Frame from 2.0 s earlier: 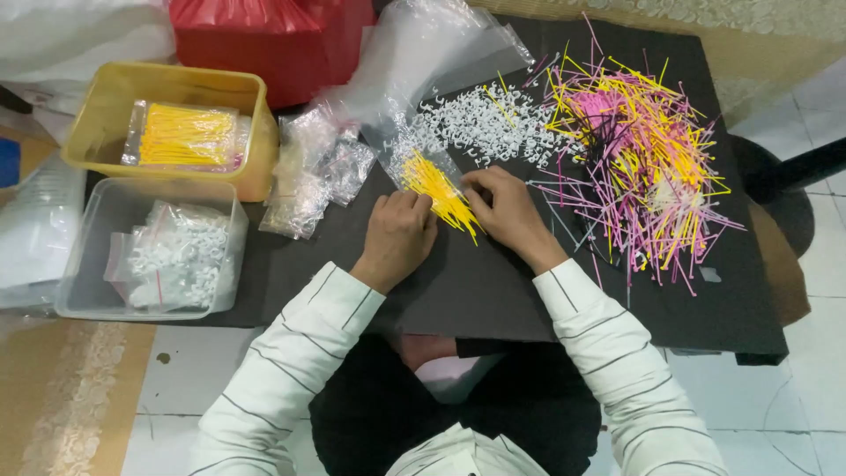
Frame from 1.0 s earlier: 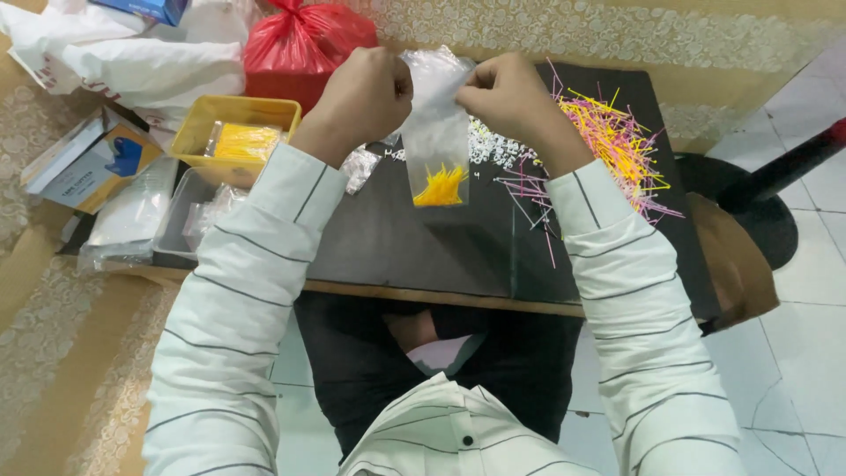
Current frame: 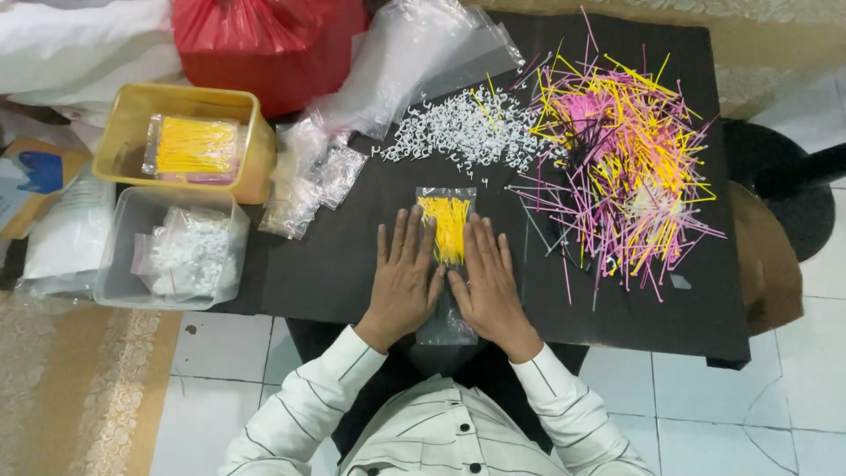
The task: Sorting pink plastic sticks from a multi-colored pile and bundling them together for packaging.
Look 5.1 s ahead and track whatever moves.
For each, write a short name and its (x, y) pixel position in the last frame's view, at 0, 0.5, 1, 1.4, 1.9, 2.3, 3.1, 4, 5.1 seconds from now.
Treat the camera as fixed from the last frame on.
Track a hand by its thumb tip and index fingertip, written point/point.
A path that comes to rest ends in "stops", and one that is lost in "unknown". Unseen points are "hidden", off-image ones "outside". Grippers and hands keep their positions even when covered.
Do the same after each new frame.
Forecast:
clear bag of yellow sticks: (446, 238) (441, 226) (427, 206) (424, 233) (415, 253) (408, 257) (340, 240) (204, 134) (204, 134)
left hand: (442, 269)/(434, 220) (448, 265)/(451, 218) (434, 238)/(427, 197) (426, 348)/(430, 275) (411, 314)/(415, 302) (395, 285)/(365, 246) (326, 241)/(320, 231) (453, 271)/(457, 236) (496, 197)/(501, 192)
right hand: (450, 271)/(462, 224) (458, 276)/(462, 226) (417, 308)/(426, 245) (459, 334)/(448, 295) (452, 302)/(440, 295) (418, 299)/(420, 253) (368, 229)/(364, 234) (474, 260)/(473, 244) (580, 205)/(581, 201)

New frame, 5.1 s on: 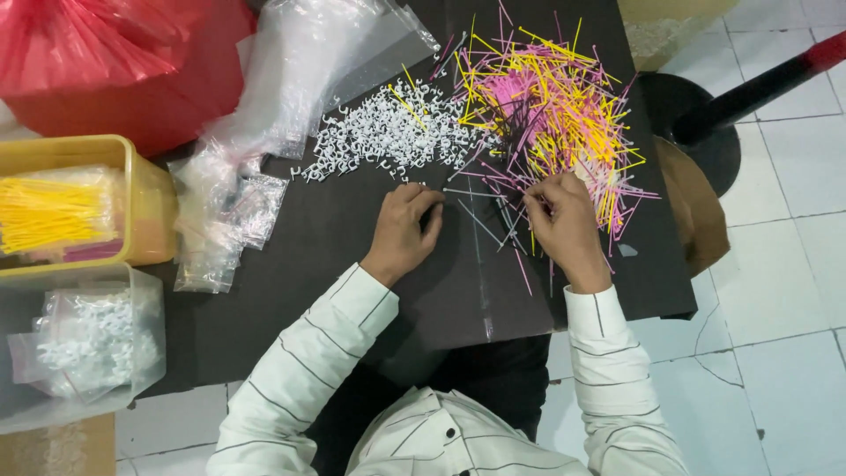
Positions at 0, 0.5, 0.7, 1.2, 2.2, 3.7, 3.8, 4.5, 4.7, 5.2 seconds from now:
bundle of pink sticks: hidden hidden (513, 183) (481, 173) (478, 176) (454, 207) (453, 206) (459, 205) (468, 206) (472, 190)
left hand: (440, 207)/(444, 201) (474, 194)/(478, 180) (510, 174)/(514, 169) (466, 151)/(476, 146) (467, 169)/(473, 163) (457, 201)/(469, 208) (457, 200)/(470, 207) (465, 198)/(477, 204) (472, 202)/(483, 206) (476, 196)/(484, 195)
right hand: (525, 199)/(526, 195) (535, 195)/(536, 192) (526, 198)/(527, 198) (541, 191)/(538, 191) (509, 190)/(509, 187) (547, 239)/(563, 236) (545, 245)/(566, 244) (565, 221)/(566, 221) (544, 211)/(541, 213) (479, 209)/(477, 209)

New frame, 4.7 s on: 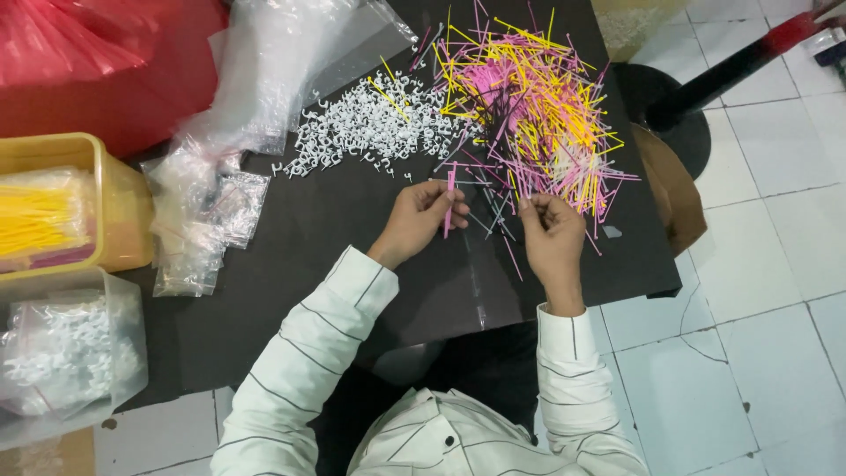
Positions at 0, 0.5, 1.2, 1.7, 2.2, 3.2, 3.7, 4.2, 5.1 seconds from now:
left hand: (453, 194)/(465, 197) (457, 189)/(465, 188) (463, 205)/(470, 208) (443, 193)/(455, 199) (447, 191)/(459, 198) (444, 179)/(456, 184) (448, 182)/(461, 183) (455, 176)/(465, 178) (459, 175)/(472, 185)
right hand: (524, 200)/(522, 202) (461, 201)/(459, 202) (465, 201)/(459, 193) (524, 178)/(522, 162) (515, 160)/(518, 155) (528, 147)/(536, 133) (496, 170)/(501, 169) (460, 196)/(463, 200) (469, 188)/(478, 189)

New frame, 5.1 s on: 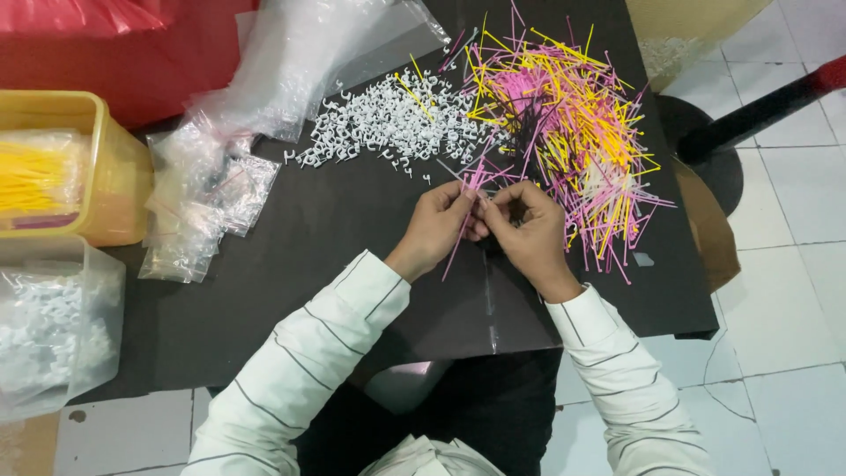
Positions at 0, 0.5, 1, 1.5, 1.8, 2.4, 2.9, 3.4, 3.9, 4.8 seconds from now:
bundle of pink sticks: (469, 198) (444, 182) (445, 187) (450, 191) (451, 187) (432, 175) (445, 193) (455, 201) (458, 212) (457, 205)
left hand: (474, 188)/(487, 200) (444, 173)/(464, 177) (445, 172)/(457, 177) (447, 174)/(464, 183) (451, 178)/(468, 184) (431, 168)/(448, 176) (448, 179)/(463, 185) (462, 190)/(477, 189) (465, 193)/(479, 200) (462, 186)/(477, 193)
right hand: (484, 201)/(494, 204) (510, 186)/(525, 195) (450, 253)/(463, 254) (461, 237)/(476, 245) (469, 224)/(481, 232) (487, 181)/(486, 177) (477, 185)/(469, 178) (495, 173)/(480, 145) (542, 154)/(549, 153) (559, 140)/(557, 143)

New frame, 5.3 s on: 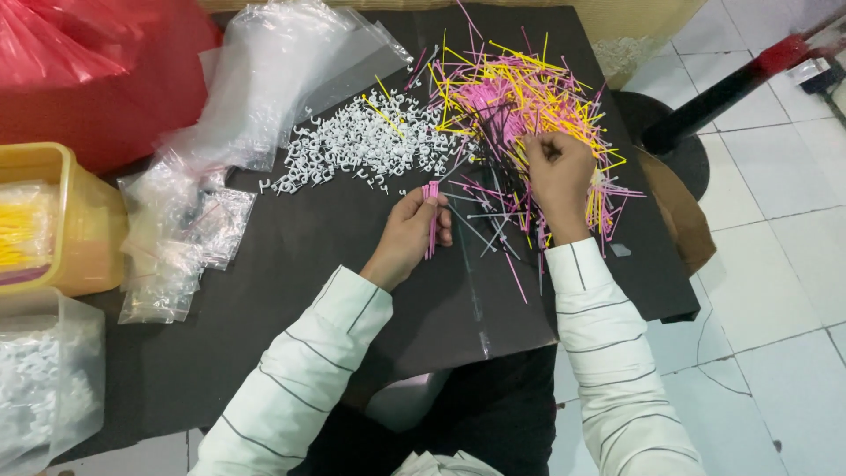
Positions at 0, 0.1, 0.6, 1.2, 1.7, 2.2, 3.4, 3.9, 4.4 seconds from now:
bundle of pink sticks: (431, 217) (432, 216) (421, 205) (426, 211) (387, 199) (393, 201) (421, 191) (420, 192) (419, 200)
left hand: (433, 198)/(448, 203) (433, 198)/(448, 203) (417, 184)/(433, 186) (427, 184)/(437, 184) (376, 172)/(384, 177) (393, 183)/(402, 179) (453, 200)/(447, 190) (445, 198)/(444, 196) (422, 186)/(432, 198)
right hand: (526, 140)/(527, 145) (528, 138)/(525, 143) (448, 197)/(447, 203) (435, 213)/(443, 217) (500, 182)/(497, 167) (459, 194)/(455, 181) (459, 168)/(457, 168) (445, 180)/(446, 180) (451, 173)/(453, 173)

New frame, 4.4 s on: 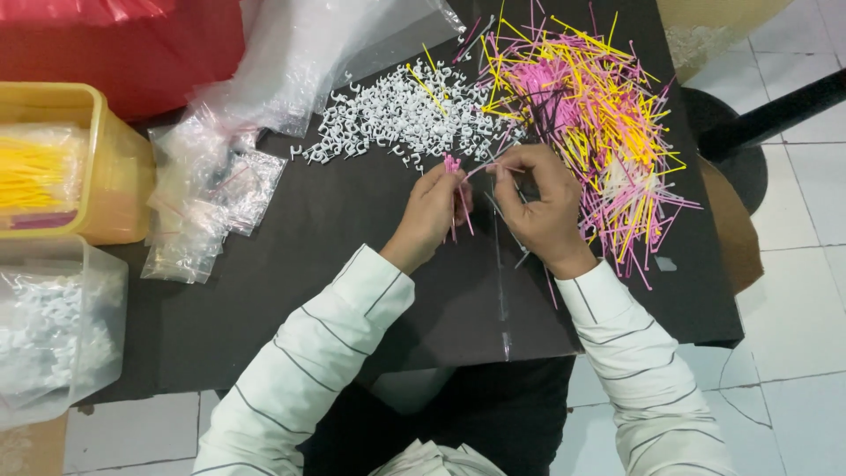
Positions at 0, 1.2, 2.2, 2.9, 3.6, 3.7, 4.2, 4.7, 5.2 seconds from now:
bundle of pink sticks: (456, 188) (444, 192) (444, 189) (447, 189) (449, 190) (448, 192) (447, 188) (437, 173) (438, 176)
small clump of pink sticks: hidden hidden (550, 77) (559, 103) (563, 91) (562, 90) (554, 82) (555, 75) (453, 146)
left hand: (461, 173)/(471, 187) (450, 172)/(458, 178) (442, 169)/(457, 171) (449, 168)/(461, 174) (450, 170)/(464, 173) (450, 171)/(464, 174) (449, 168)/(465, 172) (434, 153)/(452, 156) (436, 154)/(450, 152)
right hand: (498, 165)/(501, 165) (518, 132)/(509, 127) (522, 142)/(514, 134) (548, 118)/(569, 114) (554, 119)/(567, 122) (559, 118)/(572, 120) (566, 115)/(568, 122) (555, 108)/(551, 114) (465, 177)/(466, 179)

